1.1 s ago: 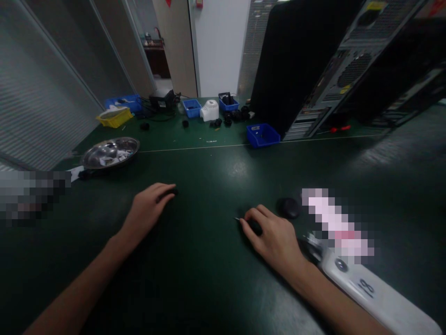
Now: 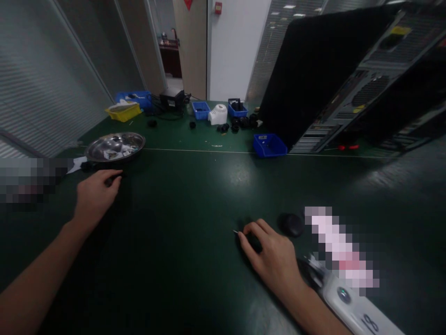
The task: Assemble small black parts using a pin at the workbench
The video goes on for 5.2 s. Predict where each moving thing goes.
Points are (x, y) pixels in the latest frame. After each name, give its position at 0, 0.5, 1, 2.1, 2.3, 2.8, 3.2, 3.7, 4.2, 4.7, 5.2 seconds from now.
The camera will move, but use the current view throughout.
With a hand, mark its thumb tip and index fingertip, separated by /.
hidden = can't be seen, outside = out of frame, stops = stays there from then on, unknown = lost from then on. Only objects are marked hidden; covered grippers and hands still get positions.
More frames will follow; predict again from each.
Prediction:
black-handled pin tool: (252, 241) (253, 241) (252, 242) (252, 242) (252, 243) (253, 242) (253, 242) (254, 244) (252, 247) stops
small black plastic part: (114, 178) (122, 176) (121, 175) (123, 177) (121, 178) (118, 180) (117, 179) (223, 233) (224, 238) (224, 242) (228, 245)
left hand: (122, 178)/(121, 172) (120, 179)/(122, 173) (122, 179)/(123, 173) (128, 178)/(124, 174) (127, 180)/(123, 173) (125, 181)/(120, 176) (120, 178)/(120, 177) (222, 238)/(227, 239) (222, 241)/(232, 235) (223, 243)/(233, 241) (227, 249)/(236, 247)
right hand: (243, 233)/(245, 237) (242, 233)/(244, 237) (243, 234)/(245, 238) (244, 236)/(245, 239) (245, 236)/(245, 239) (245, 235)/(245, 239) (245, 235)/(245, 238) (243, 236)/(243, 241) (241, 239)/(241, 242) (238, 244)/(237, 247) (238, 245)/(238, 249)

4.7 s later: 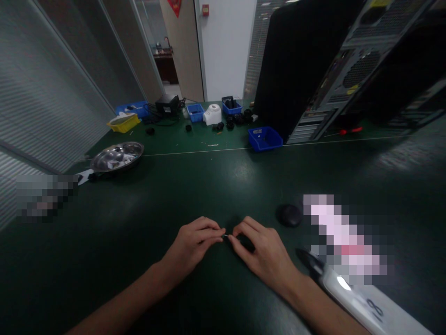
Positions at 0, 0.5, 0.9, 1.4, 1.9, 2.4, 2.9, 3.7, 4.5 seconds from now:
black-handled pin tool: (245, 242) (245, 242) (249, 235) (249, 237) (245, 241) (247, 242) (246, 248) stops
small black plastic part: (220, 236) (223, 239) (228, 234) (227, 236) (223, 238) (192, 227) (140, 193) (135, 204) (138, 188)
left hand: (219, 238)/(229, 235) (223, 243)/(231, 240) (221, 243)/(238, 223) (220, 244)/(233, 239) (218, 244)/(231, 236) (187, 233)/(197, 221) (139, 196)/(146, 188) (139, 207)/(144, 202) (142, 191)/(144, 185)
right hand: (233, 237)/(233, 241) (232, 238)/(233, 242) (241, 228)/(241, 233) (241, 228)/(242, 233) (236, 231)/(236, 236) (235, 235)/(237, 239) (232, 246)/(235, 247) stops

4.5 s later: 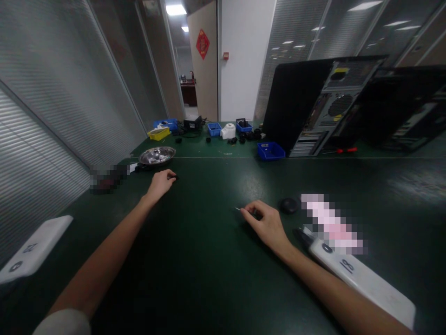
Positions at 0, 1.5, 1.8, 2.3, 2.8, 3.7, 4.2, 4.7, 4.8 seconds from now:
black-handled pin tool: (254, 214) (254, 215) (254, 214) (254, 215) (254, 215) (249, 224) (247, 227) (247, 228) (245, 231)
small black plastic part: (173, 177) (163, 174) (164, 176) (164, 176) (164, 175) (223, 220) (225, 223) (226, 226) (228, 229)
left hand: (176, 179)/(176, 176) (166, 175)/(168, 172) (165, 176)/(169, 174) (165, 177)/(168, 174) (167, 177)/(168, 173) (223, 219)/(229, 219) (225, 226)/(232, 223) (225, 229)/(232, 226) (225, 231)/(234, 229)
right hand: (244, 210)/(245, 215) (244, 211)/(246, 216) (244, 211)/(247, 216) (243, 212)/(246, 217) (244, 211)/(246, 217) (239, 222)/(241, 224) (238, 226)/(240, 228) (237, 227)/(239, 229) (235, 229)/(237, 231)

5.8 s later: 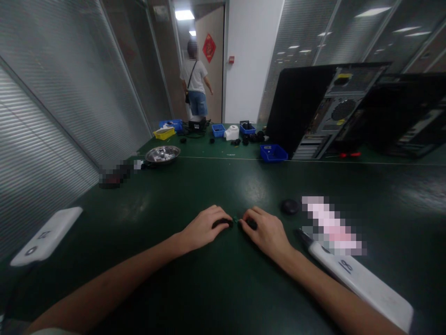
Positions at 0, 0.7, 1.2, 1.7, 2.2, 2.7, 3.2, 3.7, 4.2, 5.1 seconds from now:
small black plastic part: (226, 222) (215, 197) (167, 172) (167, 172) (166, 174) (166, 173) (227, 224) (225, 223) (228, 227) (229, 223)
left hand: (229, 227)/(236, 222) (212, 198)/(218, 194) (168, 172)/(170, 170) (168, 172)/(171, 171) (166, 173)/(170, 172) (168, 173)/(170, 173) (223, 222)/(228, 222) (225, 227)/(232, 221) (226, 230)/(234, 227) (230, 228)/(239, 223)
right hand: (243, 221)/(245, 223) (247, 217)/(248, 220) (245, 217)/(247, 220) (245, 218)/(246, 220) (245, 218)/(247, 221) (245, 217)/(247, 220) (244, 218)/(246, 221) (239, 225)/(240, 227) (236, 228)/(237, 229) (245, 218)/(246, 220)

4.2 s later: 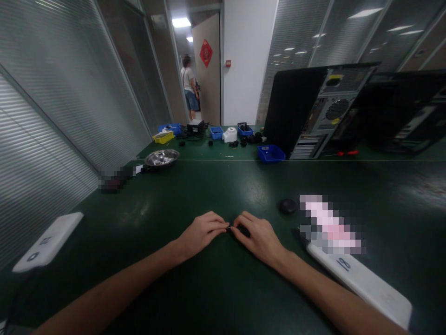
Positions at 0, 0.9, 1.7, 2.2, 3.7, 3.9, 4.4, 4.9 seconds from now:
black-handled pin tool: (242, 229) (249, 221) stops
small black plastic part: (226, 228) (227, 224) (163, 180) (164, 180) (160, 181) (163, 182) (162, 180) (194, 188)
left hand: (224, 231)/(233, 228) (228, 229)/(238, 224) (165, 180)/(167, 177) (164, 180)/(168, 179) (164, 182)/(165, 178) (167, 181)/(169, 178) (165, 181)/(167, 179) (196, 190)/(198, 186)
right hand: (234, 229)/(235, 230) (243, 219)/(245, 221) stops

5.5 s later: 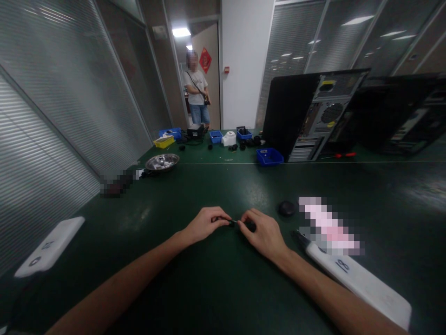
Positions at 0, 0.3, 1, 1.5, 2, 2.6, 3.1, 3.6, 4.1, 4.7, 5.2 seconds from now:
small black plastic part: (226, 221) (227, 222) (229, 224) (226, 225) (227, 225) (206, 200) (157, 187) stops
left hand: (229, 223)/(233, 222) (228, 224)/(232, 222) (231, 227)/(239, 222) (232, 227)/(241, 219) (232, 228)/(237, 225) (206, 202)/(210, 199) (157, 186)/(160, 185) stops

